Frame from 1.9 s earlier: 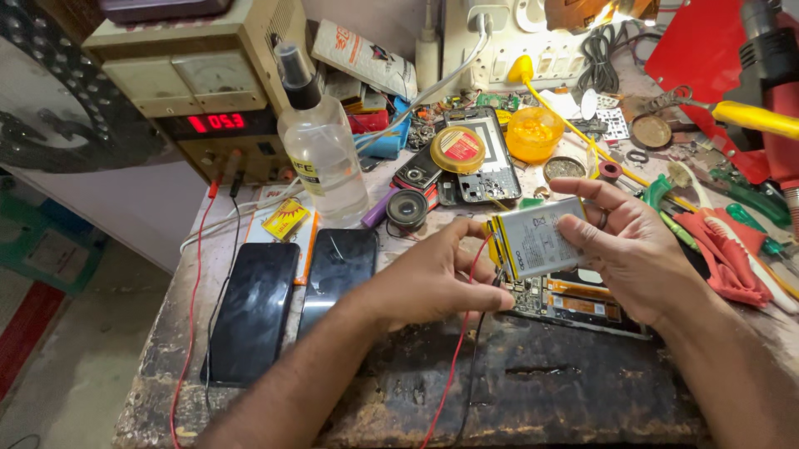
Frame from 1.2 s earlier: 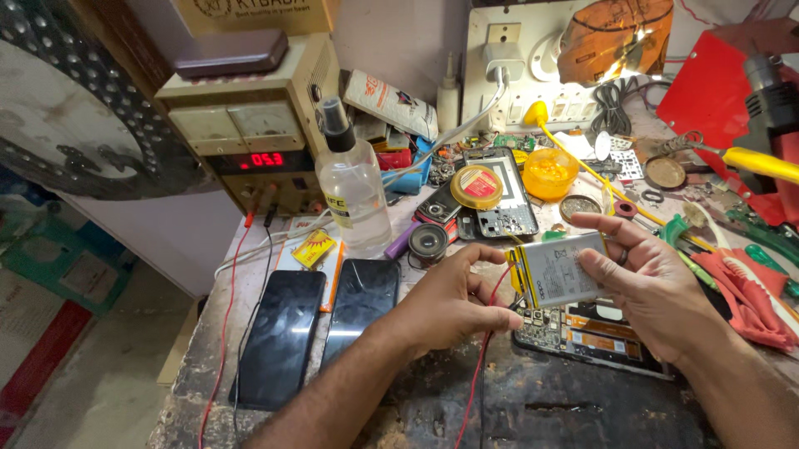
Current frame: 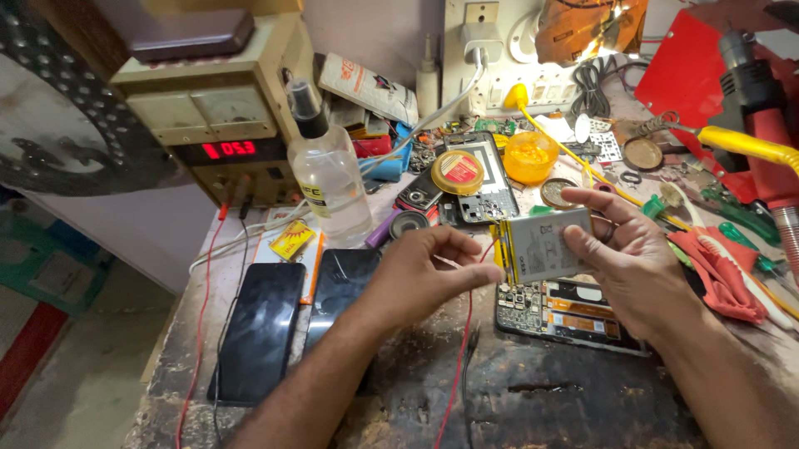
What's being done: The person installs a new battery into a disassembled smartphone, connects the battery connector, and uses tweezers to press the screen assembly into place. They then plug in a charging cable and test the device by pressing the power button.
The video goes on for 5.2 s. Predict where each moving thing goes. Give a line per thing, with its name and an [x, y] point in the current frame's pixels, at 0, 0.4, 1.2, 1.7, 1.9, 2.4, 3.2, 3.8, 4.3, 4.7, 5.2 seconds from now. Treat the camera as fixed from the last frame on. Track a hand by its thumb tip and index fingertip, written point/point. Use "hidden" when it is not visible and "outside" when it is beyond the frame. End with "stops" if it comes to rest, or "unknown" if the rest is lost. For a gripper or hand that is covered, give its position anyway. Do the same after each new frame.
silver phone battery with yellow edge: [547, 246] [571, 211] [498, 191] [504, 192] [517, 188] [523, 185] [522, 178] [521, 177] [516, 187] [514, 181] [515, 174]
red power supply lead: [462, 349] [524, 259] [436, 220] [438, 210] [444, 204] [453, 219] stops
left hand: [510, 279]/[491, 259] [521, 215]/[517, 199] [452, 204]/[460, 182] [443, 183]/[450, 166] [443, 179]/[454, 156] [483, 186]/[489, 181] [479, 184]/[485, 178] [486, 181]/[489, 177] [480, 174]/[486, 172] [478, 172]/[482, 162] [479, 173]/[460, 137]
right hand: [584, 230]/[574, 198] [590, 199]/[581, 172] [511, 181]/[507, 158] [517, 180]/[512, 158] [532, 175]/[527, 155] [541, 178]/[535, 156] [541, 170]/[538, 151] [535, 174]/[539, 154] [529, 186]/[533, 165] [527, 183]/[529, 163] [529, 178]/[533, 158]

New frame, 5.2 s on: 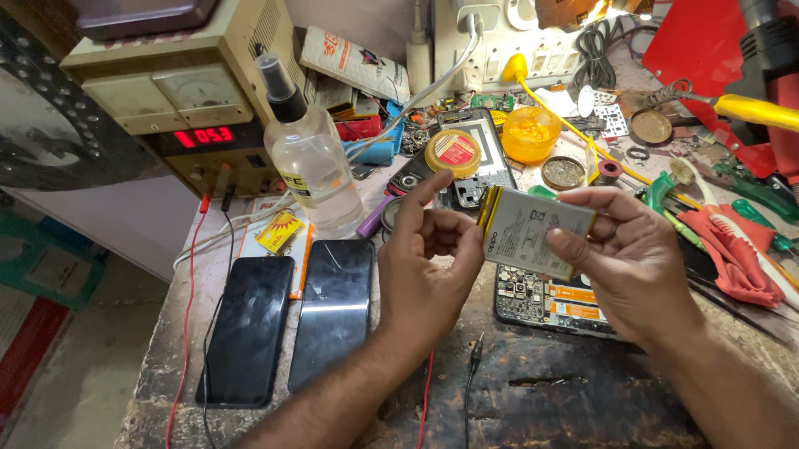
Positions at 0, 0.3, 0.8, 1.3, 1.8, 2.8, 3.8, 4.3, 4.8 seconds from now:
silver phone battery with yellow edge: [534, 233] [522, 246] [487, 275] [489, 246] [479, 254] [518, 272] [468, 303] [472, 294] [475, 275]
left hand: [478, 234]/[448, 176] [464, 222]/[443, 179] [467, 244]/[449, 179] [472, 233]/[455, 184] [460, 223]/[468, 208] [479, 229]/[470, 191] [458, 236]/[455, 190] [457, 235]/[446, 187] [462, 238]/[458, 194]
right hand: [556, 238]/[561, 203] [534, 262]/[547, 223] [502, 242]/[494, 243] [517, 222]/[512, 221] [514, 219]/[508, 209] [534, 223]/[530, 212] [496, 269]/[480, 235] [512, 256]/[510, 204] [517, 239]/[518, 206]

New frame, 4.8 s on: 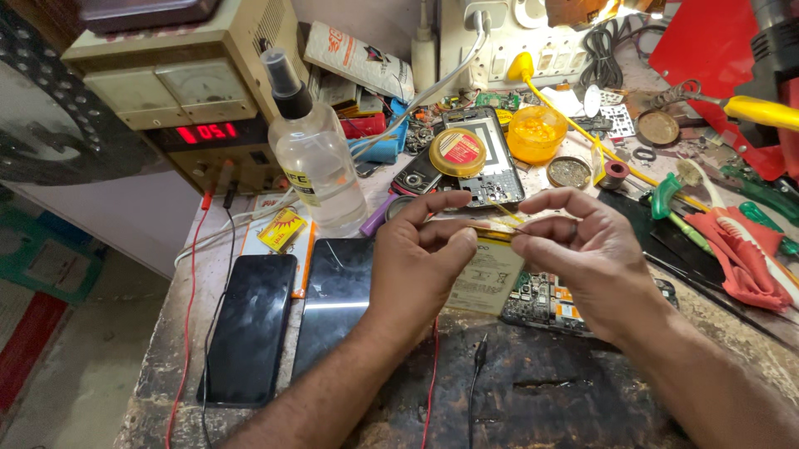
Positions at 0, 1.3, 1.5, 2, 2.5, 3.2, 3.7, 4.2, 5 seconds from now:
silver phone battery with yellow edge: [484, 272] [480, 278] [478, 279] [493, 282] [493, 281] [493, 285] [504, 256] [523, 264] [551, 264]
left hand: [473, 239]/[470, 199] [467, 233]/[484, 224] [463, 236]/[480, 227] [484, 236]/[489, 217] [479, 243]/[485, 212] [479, 252]/[487, 254] [465, 234]/[476, 225] [478, 232]/[475, 217] [513, 254]/[497, 226]
right hand: [523, 240]/[524, 210] [525, 242]/[518, 229] [524, 244]/[517, 225] [531, 247]/[523, 228] [520, 246]/[509, 225] [520, 251]/[506, 235] [504, 283]/[525, 202] [511, 314]/[526, 211] [544, 312]/[563, 203]

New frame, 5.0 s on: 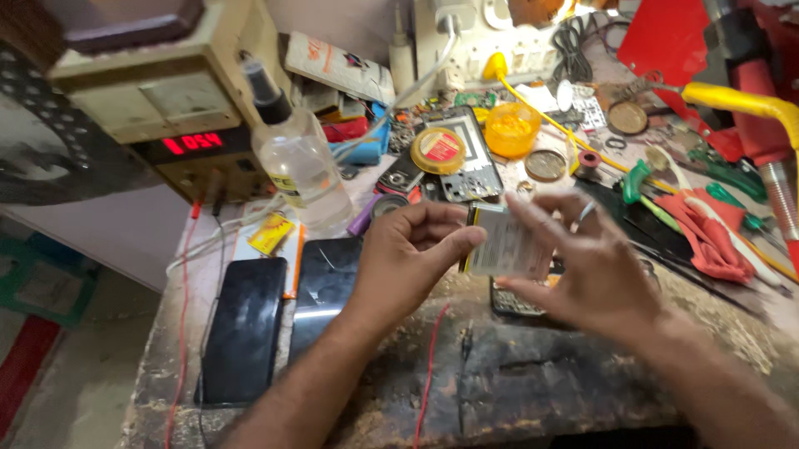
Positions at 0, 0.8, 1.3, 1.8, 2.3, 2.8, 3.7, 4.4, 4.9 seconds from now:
silver phone battery with yellow edge: [507, 243] [611, 283] [598, 268] [604, 269] [600, 267] [606, 272] [505, 249] [502, 289] [478, 283]
disassembled smartphone with exposed circuit board: [556, 293] [581, 285] [572, 275] [579, 275] [577, 275] [582, 279] [487, 244] [490, 280] [472, 271]
left hand: [475, 236]/[463, 215] [541, 322]/[532, 280] [537, 305]/[529, 265] [547, 306]/[537, 268] [549, 304]/[541, 266] [546, 311]/[541, 268] [446, 201]/[451, 190] [475, 213]/[474, 198] [464, 223]/[460, 201]
right hand: [506, 285]/[514, 192] [625, 329]/[628, 277] [609, 310]/[606, 259] [623, 303]/[628, 237] [611, 307]/[610, 272] [611, 316]/[597, 268] [484, 283]/[510, 191] [505, 213]/[496, 220] [494, 215]/[491, 196]

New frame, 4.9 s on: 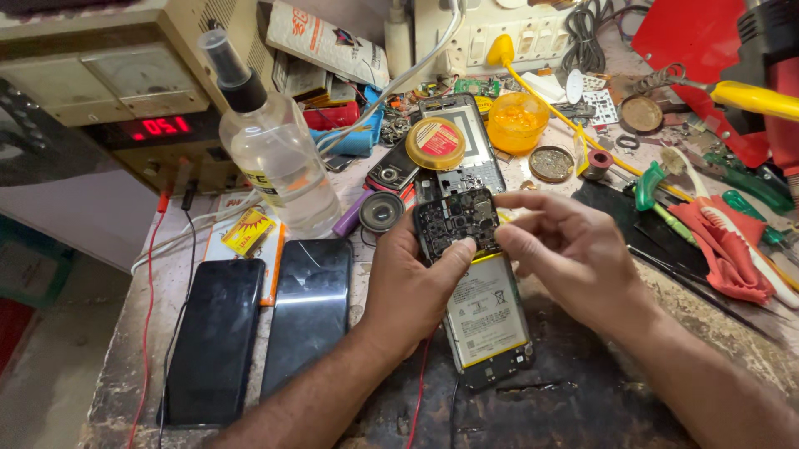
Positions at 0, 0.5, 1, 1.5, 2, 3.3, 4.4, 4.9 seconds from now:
silver phone battery with yellow edge: [484, 309] [471, 322] [469, 323] [473, 330] [483, 311] [500, 316] [474, 328] [475, 313]
disassembled smartphone with exposed circuit board: [474, 287] [462, 297] [459, 297] [463, 301] [470, 276] [484, 290] [459, 300] [461, 286]
left hand: [471, 244]/[467, 220] [461, 252]/[456, 228] [458, 250]/[452, 220] [460, 255]/[453, 209] [467, 254]/[450, 196] [475, 247]/[467, 209] [457, 252]/[447, 215] [448, 241]/[439, 204]
right hand: [504, 236]/[500, 213] [490, 262]/[486, 245] [474, 256]/[477, 236] [480, 263]/[481, 246] [502, 255]/[510, 232] [516, 244]/[514, 224] [498, 280]/[473, 252] [494, 261]/[476, 236]

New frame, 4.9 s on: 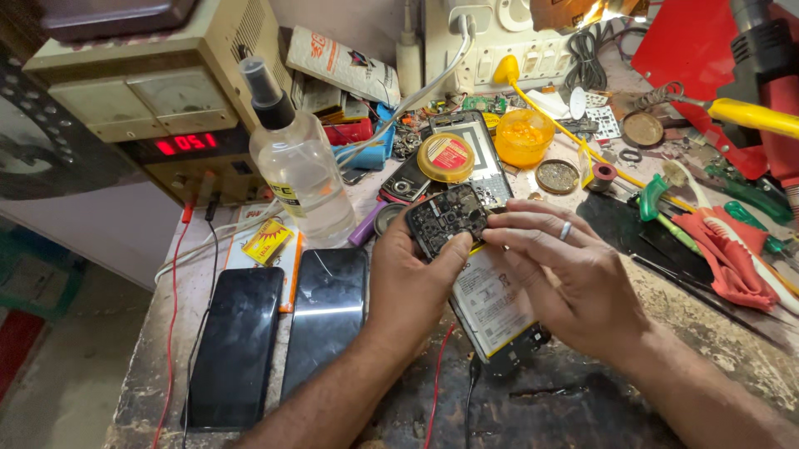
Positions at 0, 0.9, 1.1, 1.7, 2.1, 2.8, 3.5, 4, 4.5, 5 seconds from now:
disassembled smartphone with exposed circuit board: [479, 278] [485, 270] [482, 273] [476, 267] [483, 264] [482, 275] [477, 266] [476, 278] [468, 272] [500, 274]
left hand: [468, 239]/[459, 207] [452, 232]/[460, 199] [455, 235]/[460, 201] [431, 222]/[452, 211] [440, 216]/[463, 220] [453, 235]/[465, 223] [444, 222]/[457, 206] [445, 229]/[458, 221] [432, 221]/[451, 213] [467, 242]/[451, 200]
right hand: [510, 255]/[493, 234] [471, 311]/[476, 244] [458, 333]/[478, 244] [461, 331]/[456, 259] [463, 331]/[464, 255] [466, 340]/[498, 258] [510, 258]/[501, 231] [503, 280]/[475, 248] [463, 334]/[475, 243] [518, 316]/[487, 249]

